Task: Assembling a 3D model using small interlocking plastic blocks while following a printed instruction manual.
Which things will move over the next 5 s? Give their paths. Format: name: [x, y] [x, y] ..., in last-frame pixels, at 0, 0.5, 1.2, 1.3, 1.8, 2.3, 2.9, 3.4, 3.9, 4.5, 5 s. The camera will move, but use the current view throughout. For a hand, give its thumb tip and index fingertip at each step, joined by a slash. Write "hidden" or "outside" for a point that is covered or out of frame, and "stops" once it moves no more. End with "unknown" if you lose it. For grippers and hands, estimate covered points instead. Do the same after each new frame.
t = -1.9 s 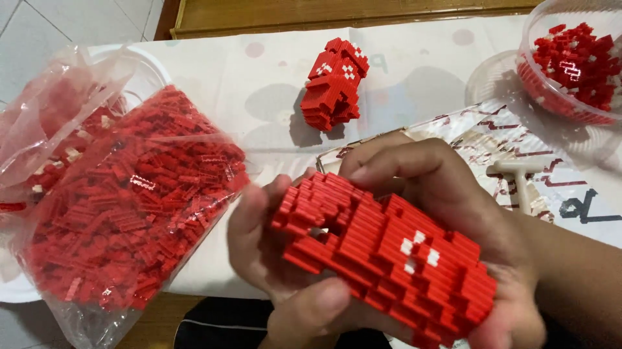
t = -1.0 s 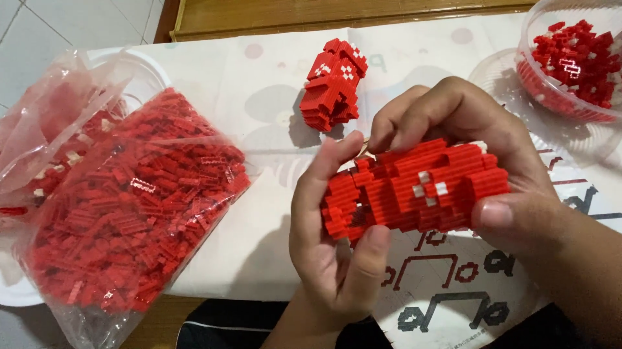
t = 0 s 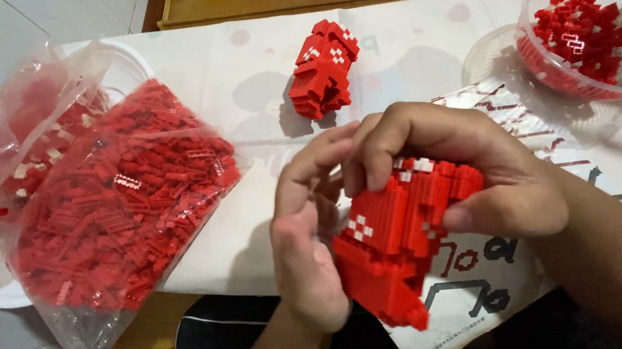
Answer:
red hollow block assembly with white flower pattern: [400, 236] [396, 218] [370, 183] [359, 183] [348, 187] [346, 194] [346, 196] [350, 212] [362, 196] [356, 217] [348, 216]
left hand: [282, 225]/[351, 152] [310, 214]/[335, 147] [377, 228]/[331, 144] [389, 238]/[321, 155] [336, 194]/[324, 139] [347, 204]/[324, 159] [332, 208]/[317, 154] [338, 256]/[315, 146] [351, 198]/[333, 137] [319, 242]/[320, 164] [320, 221]/[313, 175]
right hand: [443, 217]/[379, 187] [421, 233]/[387, 169] [401, 223]/[395, 140] [391, 215]/[380, 139] [382, 194]/[345, 139] [370, 186]/[343, 157] [379, 204]/[362, 150] [394, 220]/[373, 155] [378, 184]/[358, 130] [384, 264]/[358, 145] [370, 243]/[358, 166]

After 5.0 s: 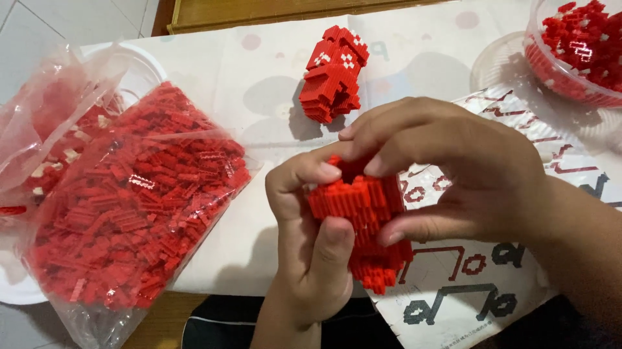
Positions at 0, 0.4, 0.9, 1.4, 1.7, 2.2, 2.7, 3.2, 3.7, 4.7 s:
red hollow block assembly with white flower pattern: [364, 218] [369, 231] [371, 240] [366, 195] [383, 212] [389, 219] [388, 243] [391, 209] [400, 223] [388, 224]
left hand: [338, 223]/[330, 178] [326, 226]/[326, 180] [336, 245]/[334, 196] [347, 186]/[344, 120] [375, 206]/[367, 132] [377, 227]/[368, 141] [370, 265]/[372, 160] [342, 177]/[405, 156] [349, 186]/[416, 186] [328, 183]/[407, 170]
right hand: [385, 245]/[375, 170] [410, 260]/[391, 148] [416, 231]/[395, 202] [371, 244]/[368, 129] [391, 269]/[394, 148] [400, 285]/[406, 172] [428, 285]/[398, 204] [401, 251]/[395, 147] [405, 259]/[422, 189] [443, 227]/[409, 164]

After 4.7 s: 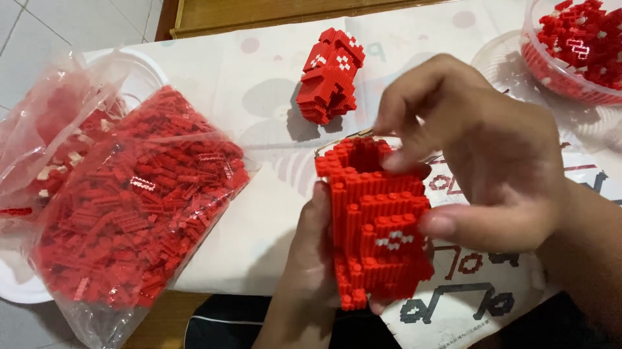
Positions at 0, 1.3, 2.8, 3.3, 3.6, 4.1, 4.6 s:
red hollow block assembly with white flower pattern: [377, 223] [373, 182] [405, 222] [401, 231] [398, 225] [399, 217] [412, 228]
left hand: [319, 183]/[398, 170] [334, 183]/[348, 142] [307, 303]/[393, 164] [291, 301]/[412, 209] [284, 296]/[382, 199] [311, 344]/[370, 168] [326, 302]/[419, 209]
right hand: [427, 226]/[394, 164] [452, 230]/[376, 88] [403, 110]/[314, 145] [391, 133]/[307, 150] [412, 124]/[310, 159] [428, 114]/[331, 150] [437, 120]/[322, 98]

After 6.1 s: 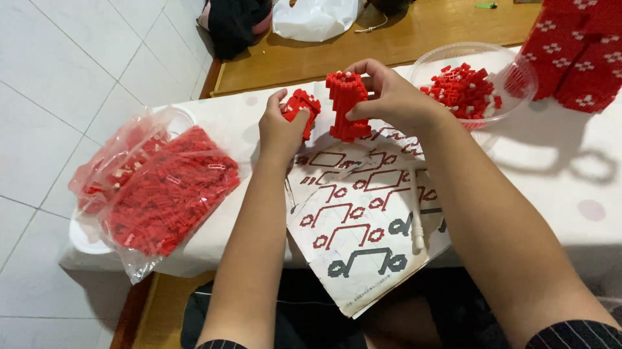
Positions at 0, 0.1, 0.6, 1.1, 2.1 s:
red hollow block assembly with white flower pattern: [348, 105] [347, 102] [341, 96] [361, 88] [354, 90]
left hand: [305, 109]/[288, 92] [301, 103]/[285, 84] [303, 102]/[282, 74] [303, 103]/[293, 76] [303, 102]/[291, 75]
right hand: [350, 116]/[346, 81] [348, 114]/[346, 78] [341, 108]/[338, 70] [341, 79]/[359, 61] [343, 85]/[356, 67]

